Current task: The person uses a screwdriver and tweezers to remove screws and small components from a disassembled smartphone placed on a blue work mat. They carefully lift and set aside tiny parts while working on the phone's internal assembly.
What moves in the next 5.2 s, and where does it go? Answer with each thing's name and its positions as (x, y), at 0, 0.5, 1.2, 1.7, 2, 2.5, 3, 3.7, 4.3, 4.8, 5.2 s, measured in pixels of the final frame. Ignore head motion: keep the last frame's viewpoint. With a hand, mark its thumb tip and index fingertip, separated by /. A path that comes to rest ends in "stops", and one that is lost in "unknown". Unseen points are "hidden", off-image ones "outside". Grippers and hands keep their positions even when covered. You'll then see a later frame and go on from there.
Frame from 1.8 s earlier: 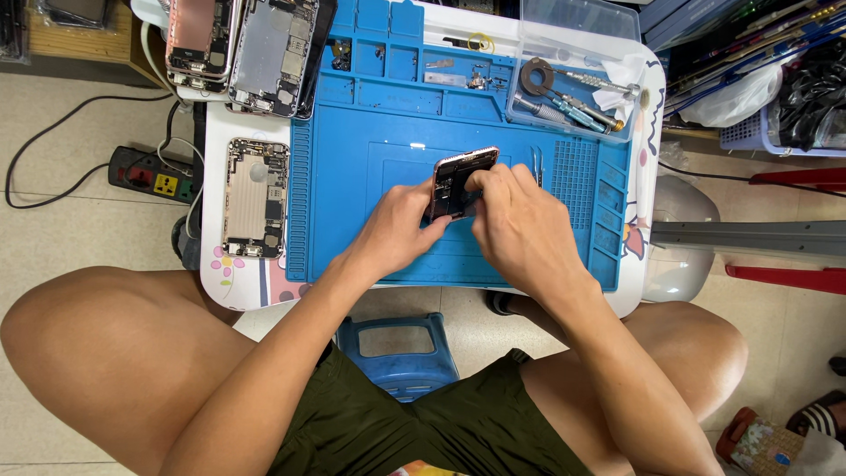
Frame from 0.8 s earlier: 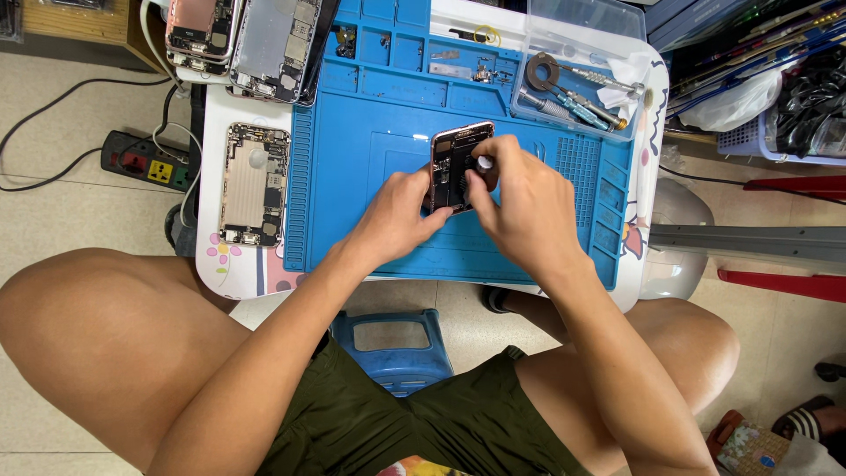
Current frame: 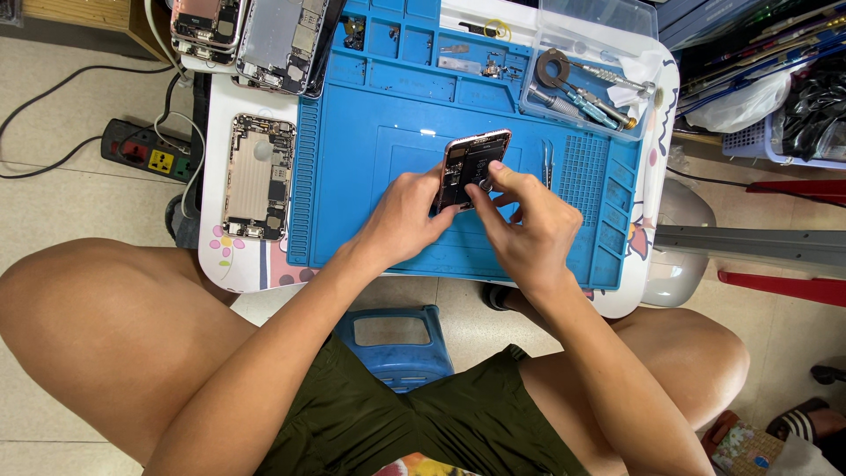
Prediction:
silver precision screwdriver: (484, 184) (482, 187) (483, 185) (483, 184) (483, 182) (483, 188) (485, 183) (486, 183) (491, 186) (499, 182) (620, 134)
right hand: (477, 185)/(492, 168) (480, 190)/(491, 175) (481, 189)/(486, 172) (493, 191)/(493, 169) (490, 190)/(494, 166) (478, 189)/(491, 168) (483, 187)/(491, 166) (483, 187)/(491, 166) (484, 189)/(498, 166) (492, 187)/(513, 165) (635, 122)/(659, 115)

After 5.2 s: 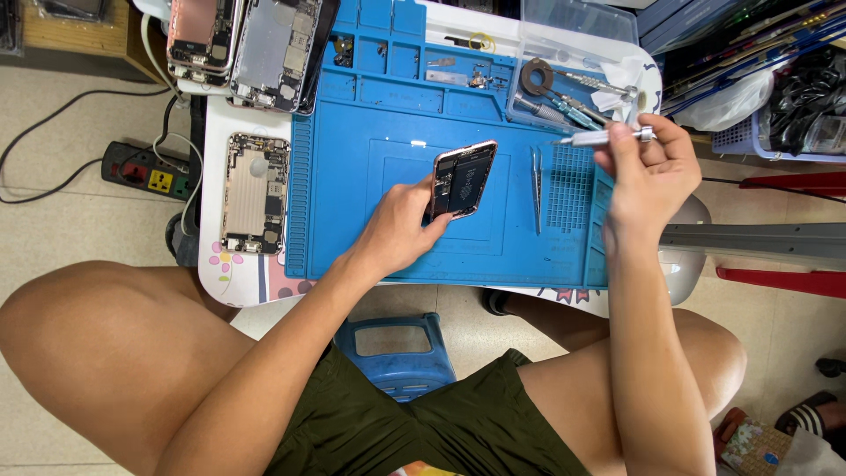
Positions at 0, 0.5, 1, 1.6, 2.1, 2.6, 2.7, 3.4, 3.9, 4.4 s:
silver precision screwdriver: (601, 138) (601, 94) (605, 90) (603, 82) stops
curved metal tweezers: (537, 189) (537, 189) (537, 189) (542, 170) (544, 209) (519, 234) (515, 233) (506, 233) stops
left hand: (450, 217)/(457, 193) (446, 217)/(460, 193) (447, 216)/(457, 196) (448, 214)/(455, 197) (449, 214)/(441, 206) (449, 211)/(446, 204) (449, 213)/(451, 201) stops
right hand: (616, 125)/(638, 117) (627, 85)/(635, 96) (603, 96)/(615, 97) (539, 198)/(531, 197) (525, 209)/(529, 209) (497, 221)/(493, 225) (494, 220)/(490, 223) (483, 217)/(478, 220) stops

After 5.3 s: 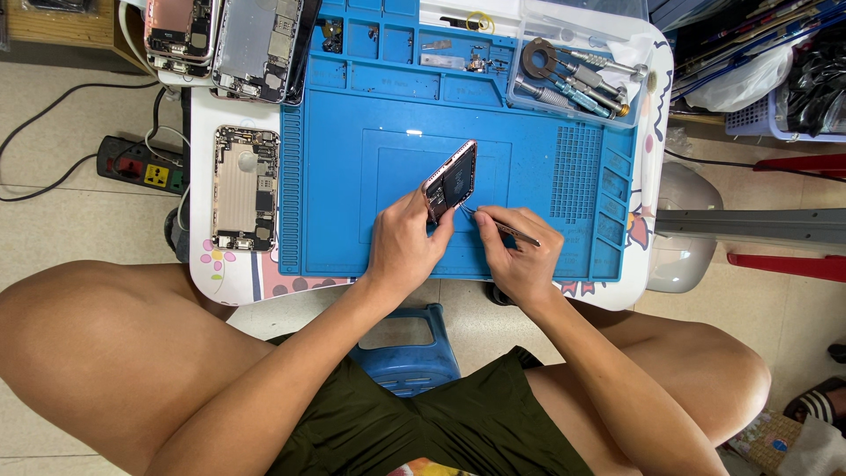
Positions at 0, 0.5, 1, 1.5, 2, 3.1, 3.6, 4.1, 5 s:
opened rose-gold smartphone with black battery: (449, 181) (452, 181) (450, 180) (449, 181) (440, 182) (415, 217) stops
curved metal tweezers: (504, 226) (505, 227) (507, 227) (517, 223) (552, 218) (485, 207) (523, 185) (505, 199) (478, 216)
left hand: (448, 207)/(444, 202) (448, 205)/(446, 203) (447, 205)/(444, 202) (448, 205)/(444, 204) (457, 213)/(450, 205) (421, 255)/(424, 183) (420, 243)/(424, 193) (443, 240)/(447, 199) (443, 240)/(444, 200)
right hand: (480, 209)/(475, 212) (480, 209)/(476, 211) (486, 210)/(479, 215) (497, 206)/(490, 211) (535, 204)/(518, 189) (446, 251)/(453, 199) (527, 207)/(485, 188) (508, 206)/(506, 185) (470, 213)/(461, 200)

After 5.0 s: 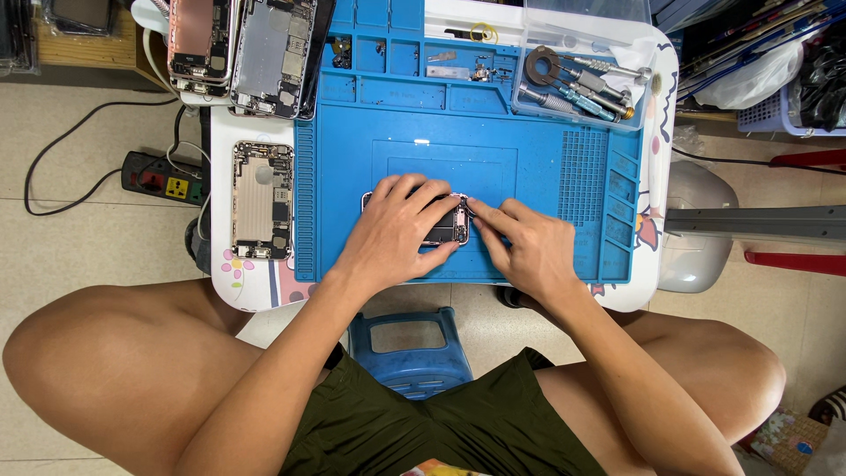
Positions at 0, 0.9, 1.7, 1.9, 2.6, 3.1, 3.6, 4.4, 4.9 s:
curved metal tweezers: (486, 221) (483, 223) (496, 223) (497, 234) (503, 198) (498, 124) (443, 114) (510, 117) (550, 164)
small black and silver phone component: hidden hidden hidden hidden (461, 203) (463, 132) (409, 122) (407, 118) (409, 115)
left hand: (453, 245)/(453, 206) (453, 245)/(453, 206) (453, 233)/(456, 205) (454, 227)/(458, 218) (462, 210)/(457, 202) (411, 158)/(391, 135) (421, 153)/(393, 122) (429, 161)/(405, 129) (436, 169)/(411, 128)
right hand: (479, 218)/(470, 206) (483, 218)/(468, 204) (496, 222)/(468, 207) (493, 234)/(463, 221) (468, 202)/(468, 201) (471, 131)/(473, 131) (423, 120)/(418, 116) (509, 127)/(505, 118) (540, 154)/(548, 145)

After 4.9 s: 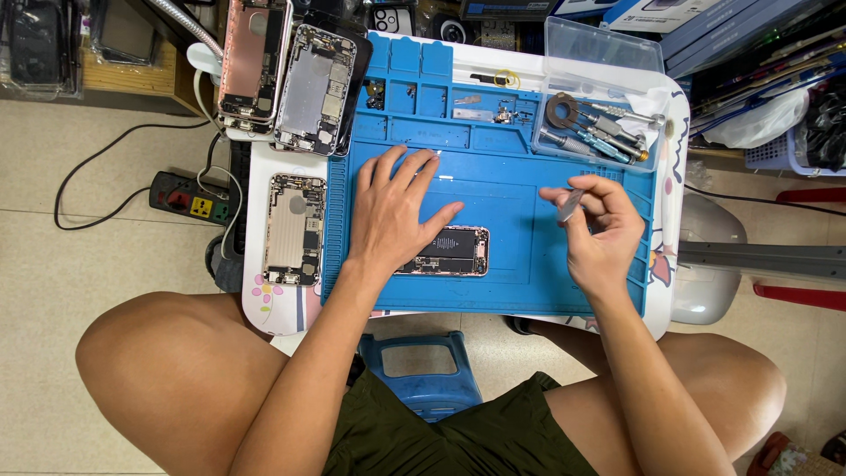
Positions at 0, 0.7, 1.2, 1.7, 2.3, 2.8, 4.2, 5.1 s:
curved metal tweezers: (570, 204) (554, 206) (532, 211) (539, 207) (537, 207) (534, 192) (464, 171) (465, 171)
right hand: (561, 194)/(568, 186) (536, 200)/(533, 200) (514, 204)/(513, 206) (522, 199)/(519, 201) (519, 200)/(517, 202) (514, 185)/(511, 187) (450, 164)/(448, 164) (453, 161)/(449, 162)

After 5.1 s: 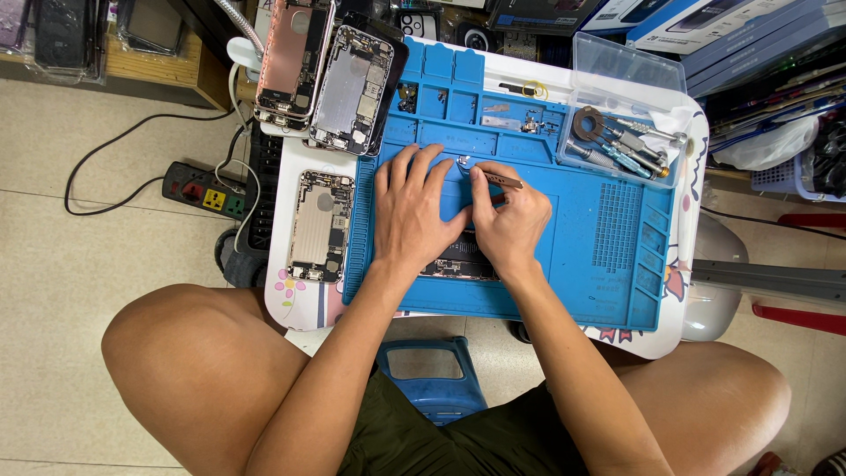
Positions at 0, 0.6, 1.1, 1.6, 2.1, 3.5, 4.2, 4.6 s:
curved metal tweezers: (493, 177) (513, 170) (510, 169) (510, 169) (510, 167) (513, 166) (559, 220) (575, 218)
right hand: (481, 167)/(477, 167) (498, 165)/(497, 165) (497, 162)/(494, 162) (495, 164)/(492, 163) (495, 162)/(493, 161) (497, 161)/(496, 160) (542, 213)/(540, 213) (559, 210)/(557, 213)

